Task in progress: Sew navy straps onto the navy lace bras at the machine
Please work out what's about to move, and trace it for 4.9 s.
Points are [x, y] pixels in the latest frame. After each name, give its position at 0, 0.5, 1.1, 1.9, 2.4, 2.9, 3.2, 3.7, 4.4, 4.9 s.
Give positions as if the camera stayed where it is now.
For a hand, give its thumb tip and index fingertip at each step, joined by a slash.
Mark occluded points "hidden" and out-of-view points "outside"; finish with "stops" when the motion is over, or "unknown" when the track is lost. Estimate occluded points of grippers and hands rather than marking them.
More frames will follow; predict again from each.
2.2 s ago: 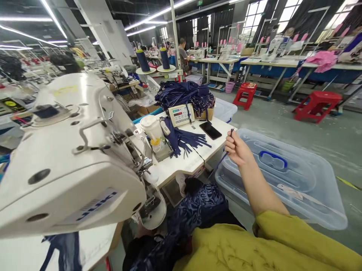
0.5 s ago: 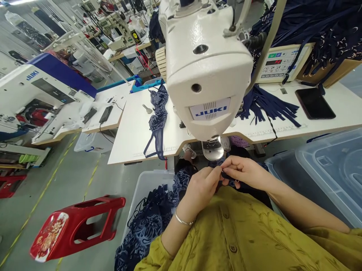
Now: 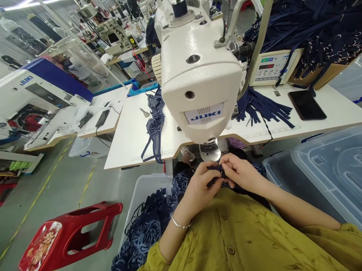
navy lace bra: [218, 176] [217, 179] [213, 178] [218, 180] [220, 180] [223, 179] [221, 179] [221, 178] [219, 174] [226, 173]
navy strap with metal slider: [222, 170] [220, 165] [221, 163] [238, 171] [227, 159] [220, 155] [224, 158] [227, 158] [223, 148] [218, 144]
left hand: [218, 178]/[222, 177] [217, 175]/[217, 173] [218, 173]/[213, 173] [216, 173]/[217, 173] [217, 170]/[213, 170] [217, 171]/[211, 172] [215, 170]/[209, 173] [214, 168]/[207, 179] [211, 167]/[204, 161] [213, 170]/[220, 157]
right hand: [222, 167]/[220, 168] [225, 166]/[219, 161] [223, 170]/[215, 173] [223, 173]/[224, 174] [219, 166]/[219, 165] [218, 156]/[220, 161] [217, 167]/[216, 164] [216, 165]/[217, 165] [215, 156]/[216, 156] [214, 148]/[217, 147]

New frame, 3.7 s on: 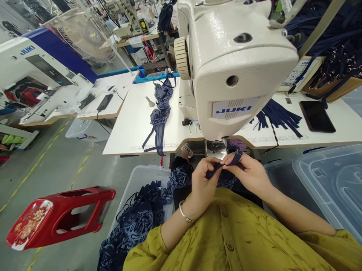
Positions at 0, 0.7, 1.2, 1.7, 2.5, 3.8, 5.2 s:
navy lace bra: [224, 178] [222, 173] [229, 172] [231, 171] [231, 170] [229, 178] [233, 171]
navy strap with metal slider: [236, 158] [232, 147] [225, 143] [224, 145] [227, 143] [226, 149] [225, 146]
left hand: [220, 167]/[212, 177] [217, 165]/[211, 158] [218, 169]/[226, 157] [219, 163]/[226, 152] [221, 166]/[227, 158] [222, 164]/[219, 165] [222, 159]/[222, 147]
right hand: [224, 164]/[224, 164] [223, 155]/[223, 155] [221, 147]/[225, 146] [224, 138]/[223, 138] [224, 150]/[229, 154] [224, 158]/[228, 163] [220, 134]/[219, 134]

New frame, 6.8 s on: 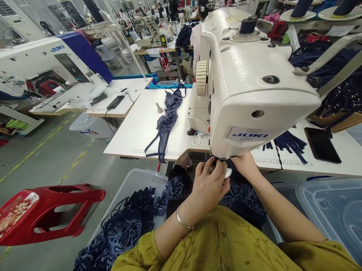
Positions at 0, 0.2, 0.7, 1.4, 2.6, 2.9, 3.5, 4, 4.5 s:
navy lace bra: [236, 191] [238, 193] [222, 196] [224, 197] [224, 200] [228, 199] [239, 212] [229, 191] [230, 187]
left hand: [227, 177]/[227, 164] [232, 182]/[229, 166] [214, 180]/[223, 176] [211, 186]/[223, 179] [215, 191]/[216, 191] [224, 196]/[219, 193] [237, 204]/[232, 185] [219, 179]/[229, 170] [217, 174]/[225, 166]
right hand: [228, 151]/[226, 149] [228, 151]/[227, 151] [232, 204]/[226, 201] [237, 191]/[233, 191] [227, 178]/[224, 185] [226, 172]/[223, 176] [226, 194]/[221, 197] [230, 168]/[222, 164] [231, 158]/[231, 157]

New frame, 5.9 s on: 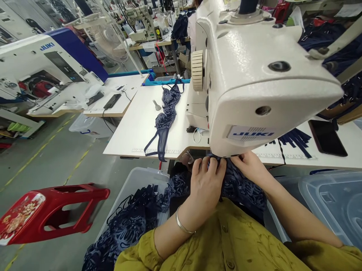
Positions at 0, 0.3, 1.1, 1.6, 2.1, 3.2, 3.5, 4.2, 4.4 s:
navy lace bra: [232, 184] [232, 185] [234, 188] [236, 185] [235, 184] [235, 182] [236, 181] [239, 194] [241, 190]
left hand: [215, 171]/[223, 159] [215, 170]/[222, 159] [221, 180]/[227, 165] [224, 179]/[227, 163] [221, 177]/[227, 162] [216, 175]/[224, 161] [221, 179]/[227, 164] [224, 169]/[223, 166] [224, 167]/[222, 161]
right hand: [229, 154]/[230, 158] [229, 154]/[232, 159] [231, 157]/[232, 156] [231, 154]/[232, 153] [231, 154]/[231, 151] [234, 155]/[234, 162] [245, 162]/[244, 166] [259, 157]/[253, 157] [275, 139]/[270, 141]

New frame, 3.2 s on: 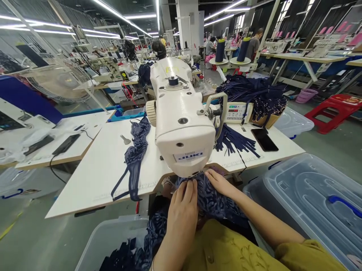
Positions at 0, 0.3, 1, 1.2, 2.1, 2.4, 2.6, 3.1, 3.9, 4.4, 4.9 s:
navy lace bra: [210, 199] [211, 197] [213, 210] [214, 205] [217, 204] [216, 204] [218, 203] [217, 203] [203, 207] [206, 209] [208, 207]
navy strap with metal slider: hidden hidden hidden hidden hidden hidden [230, 146] [230, 149] [207, 168] stops
left hand: [191, 197]/[196, 181] [197, 201]/[198, 183] [196, 189]/[196, 186] [196, 187]/[194, 182] [203, 193]/[201, 184] [203, 193]/[201, 184] [204, 193]/[201, 183] [204, 194]/[203, 184] [195, 194]/[199, 190] [201, 195]/[202, 188] [202, 196]/[205, 188]
right hand: [205, 173]/[207, 179] [215, 177]/[216, 180] [223, 169]/[220, 170] [233, 150]/[231, 152] [221, 138]/[223, 142] [228, 140]/[226, 139] [230, 141]/[228, 143] [228, 138]/[231, 141] [203, 176]/[206, 174] [201, 174]/[202, 173] [202, 175]/[202, 174]

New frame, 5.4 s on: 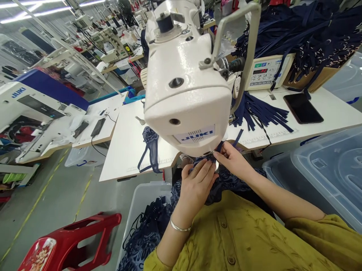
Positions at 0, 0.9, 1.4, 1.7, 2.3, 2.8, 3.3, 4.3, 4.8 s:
left hand: [215, 174]/[218, 165] [214, 168]/[212, 158] [214, 168]/[212, 157] [214, 167]/[212, 156] [217, 170]/[210, 158] [218, 173]/[213, 159] [218, 170]/[212, 157] stops
right hand: [215, 152]/[214, 152] [210, 145]/[207, 142] [210, 146]/[205, 140] [210, 146]/[204, 139] [207, 147]/[204, 136] stops

